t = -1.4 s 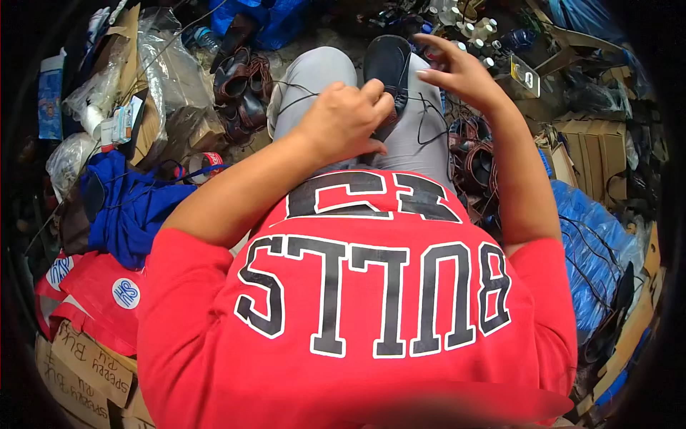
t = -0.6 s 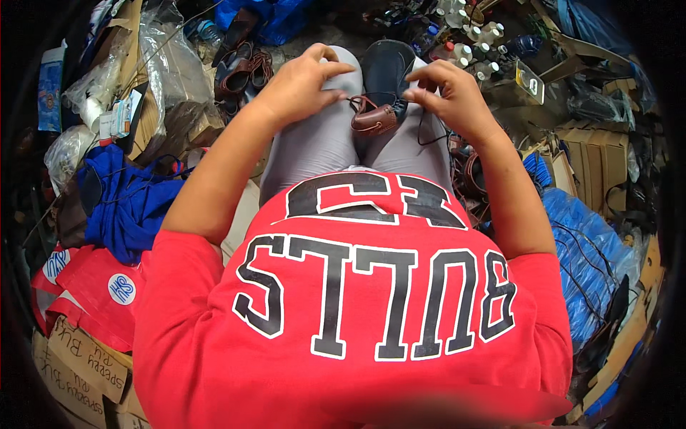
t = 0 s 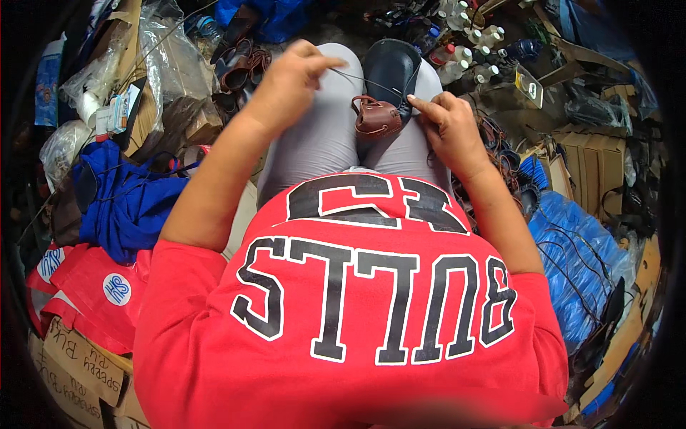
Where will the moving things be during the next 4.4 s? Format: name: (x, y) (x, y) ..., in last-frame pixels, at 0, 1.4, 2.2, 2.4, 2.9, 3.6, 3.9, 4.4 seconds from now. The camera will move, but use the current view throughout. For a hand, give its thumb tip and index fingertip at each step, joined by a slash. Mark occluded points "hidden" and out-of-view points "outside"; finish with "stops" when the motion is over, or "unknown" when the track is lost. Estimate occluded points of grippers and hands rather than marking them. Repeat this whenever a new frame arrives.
navy and brown leather shoe upper: (386, 89) (393, 92) (395, 90) (395, 91) (394, 91) (398, 92) (399, 93) (387, 90)
black stitching cord: (370, 83) (402, 97) (401, 101) (401, 97) (423, 104) (422, 106) (435, 111) (404, 96)
left hand: (315, 78)/(339, 67) (377, 95)/(387, 92) (394, 102)/(390, 93) (385, 95)/(380, 88) (378, 94)/(382, 93) (381, 94)/(383, 89) (384, 96)/(388, 90) (361, 94)/(370, 90)
right hand: (425, 119)/(411, 104) (437, 113)/(413, 98) (411, 100)/(408, 92) (408, 96)/(416, 95) (445, 135)/(447, 134) (437, 119)/(439, 114) (467, 81)/(468, 77) (423, 100)/(416, 100)

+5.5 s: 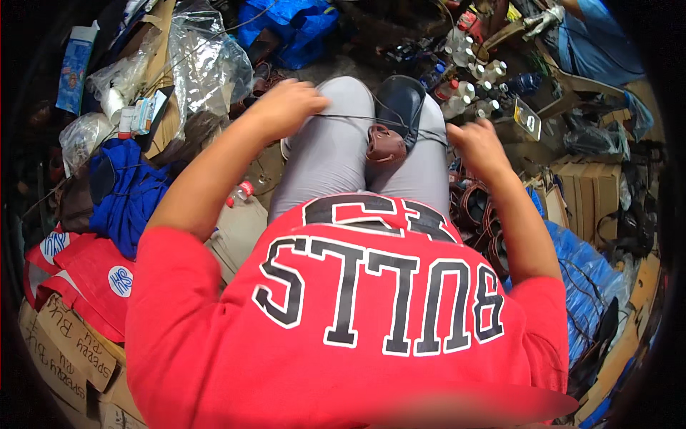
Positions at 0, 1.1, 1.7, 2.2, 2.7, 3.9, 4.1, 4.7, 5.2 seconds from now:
black stitching cord: (359, 117) (378, 117) (365, 119) (434, 135) (424, 128) (409, 133) (427, 133) stops
left hand: (309, 113)/(316, 109) (146, 108)/(148, 95) (215, 105)/(214, 115) (403, 113)/(411, 85) (402, 129)/(406, 121) (397, 117)/(408, 98) (367, 121)/(371, 100) (314, 50)/(315, 75) (277, 72)/(278, 92)
right hand: (461, 142)/(453, 136) (563, 188)/(565, 176) (498, 153)/(498, 162) (435, 121)/(430, 115) (423, 137)/(419, 131) (408, 133)/(412, 130) (430, 120)/(425, 134) (484, 115)/(481, 130) (487, 135)/(477, 144)

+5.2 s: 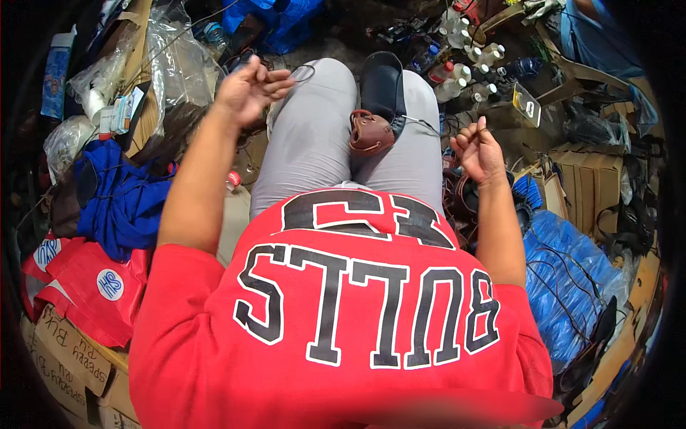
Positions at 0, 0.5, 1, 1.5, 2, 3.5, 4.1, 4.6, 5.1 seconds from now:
navy and brown leather shoe upper: (378, 104) (391, 107) (387, 116) (392, 125) (385, 116) (385, 113) (385, 110) (390, 111) (391, 111)
black stitching cord: (418, 121) (414, 147) (414, 147) (403, 138) (413, 140) (402, 123) (384, 116) (393, 119) (396, 119)
left hand: (255, 59)/(256, 81) (374, 161)/(375, 127) (360, 156)/(366, 134) (410, 115)/(417, 90) (403, 107)/(414, 88) (398, 97)/(410, 79) (362, 114)/(370, 113) (372, 110)/(384, 111) (374, 112)/(386, 113)
right hand: (483, 121)/(472, 130) (400, 94)/(408, 63) (407, 107)/(417, 105) (408, 138)/(420, 143) (432, 143)/(426, 133) (411, 132)/(410, 122) (410, 148)/(403, 127) (423, 135)/(409, 123) (424, 135)/(409, 123)

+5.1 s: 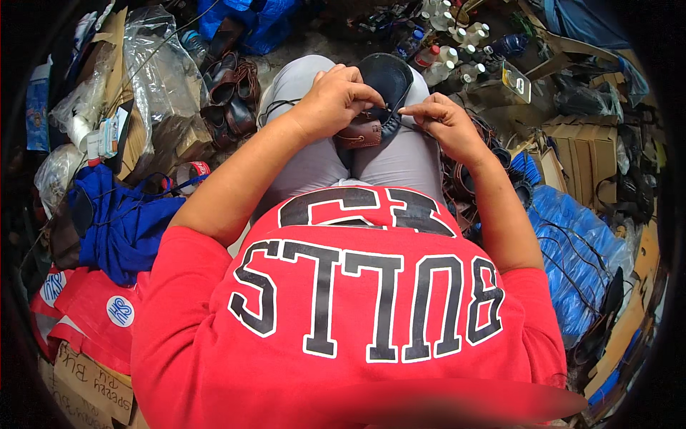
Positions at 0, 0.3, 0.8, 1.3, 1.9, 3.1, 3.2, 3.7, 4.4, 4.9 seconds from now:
navy and brown leather shoe upper: (384, 101) (383, 104) (384, 100) (373, 98) (381, 102) (342, 99) (338, 98) (367, 96) (367, 93) (365, 99)
black stitching cord: (392, 112) (394, 110) (395, 106) (405, 118) (410, 131) (396, 104) (393, 101) (397, 98) (327, 92) (319, 106)
left hand: (367, 104)/(379, 104) (375, 107)/(386, 105) (376, 111)/(376, 102) (364, 106)/(360, 102) (369, 100)/(372, 97) (327, 92)/(329, 89) (318, 92)/(318, 89) (350, 92)/(352, 88) (229, 95)/(231, 93) (256, 96)/(258, 98)
right hand: (419, 122)/(403, 112) (413, 124)/(398, 111) (399, 119)/(396, 105) (415, 113)/(418, 110) (430, 151)/(434, 146) (455, 115)/(448, 113) (486, 124)/(483, 118) (423, 106)/(425, 102) (469, 109)/(468, 108) (433, 105)/(427, 107)

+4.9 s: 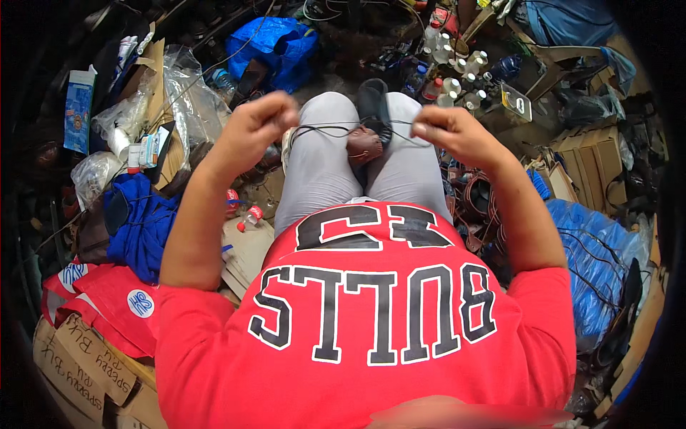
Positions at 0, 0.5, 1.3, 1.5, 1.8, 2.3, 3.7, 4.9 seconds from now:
black stitching cord: (334, 129) (350, 123) (336, 123) (340, 120) (416, 133) (403, 123) (394, 128) (341, 129)
left hand: (285, 118)/(286, 122) (94, 142)/(91, 134) (215, 118)/(217, 130) (219, 111)/(217, 115) (381, 116)/(378, 91) (392, 124)/(392, 117) (385, 129)/(398, 124) (315, 137)/(311, 135)
right hand: (429, 124)/(425, 128) (599, 161)/(599, 148) (486, 136)/(492, 142) (506, 150)/(505, 151) (460, 133)/(455, 121) (414, 123)/(409, 118) (411, 139)/(399, 130) (408, 141)/(411, 132)

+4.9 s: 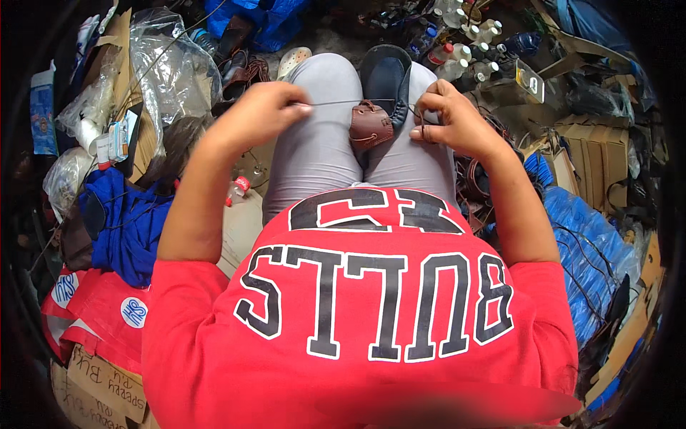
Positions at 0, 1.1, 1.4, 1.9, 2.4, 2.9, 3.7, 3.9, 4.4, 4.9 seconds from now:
navy and brown leather shoe upper: (382, 98) (392, 89) (388, 99) (396, 108) (405, 124) (392, 117) (390, 117) (390, 116) (391, 116) (405, 99)
black stitching cord: (341, 103) (429, 111) (429, 111) (429, 111) (421, 137) (426, 145) (421, 141) (422, 136) (419, 122) (301, 106)
left hand: (309, 111)/(303, 107) (388, 146)/(382, 111) (374, 144)/(366, 124) (382, 147)/(379, 123) (418, 110)/(418, 84) (408, 103)/(417, 83) (401, 105)/(418, 99) (407, 104)/(419, 96) (402, 110)/(409, 87) (392, 145)/(394, 122)
right hand: (418, 121)/(422, 109) (417, 79)/(408, 42) (402, 87)/(423, 91) (412, 99)/(426, 90) (423, 144)/(436, 146) (442, 140)/(431, 129) (436, 134)/(426, 122) (442, 131)/(423, 119) (421, 124)/(421, 108) (420, 93)/(430, 99)

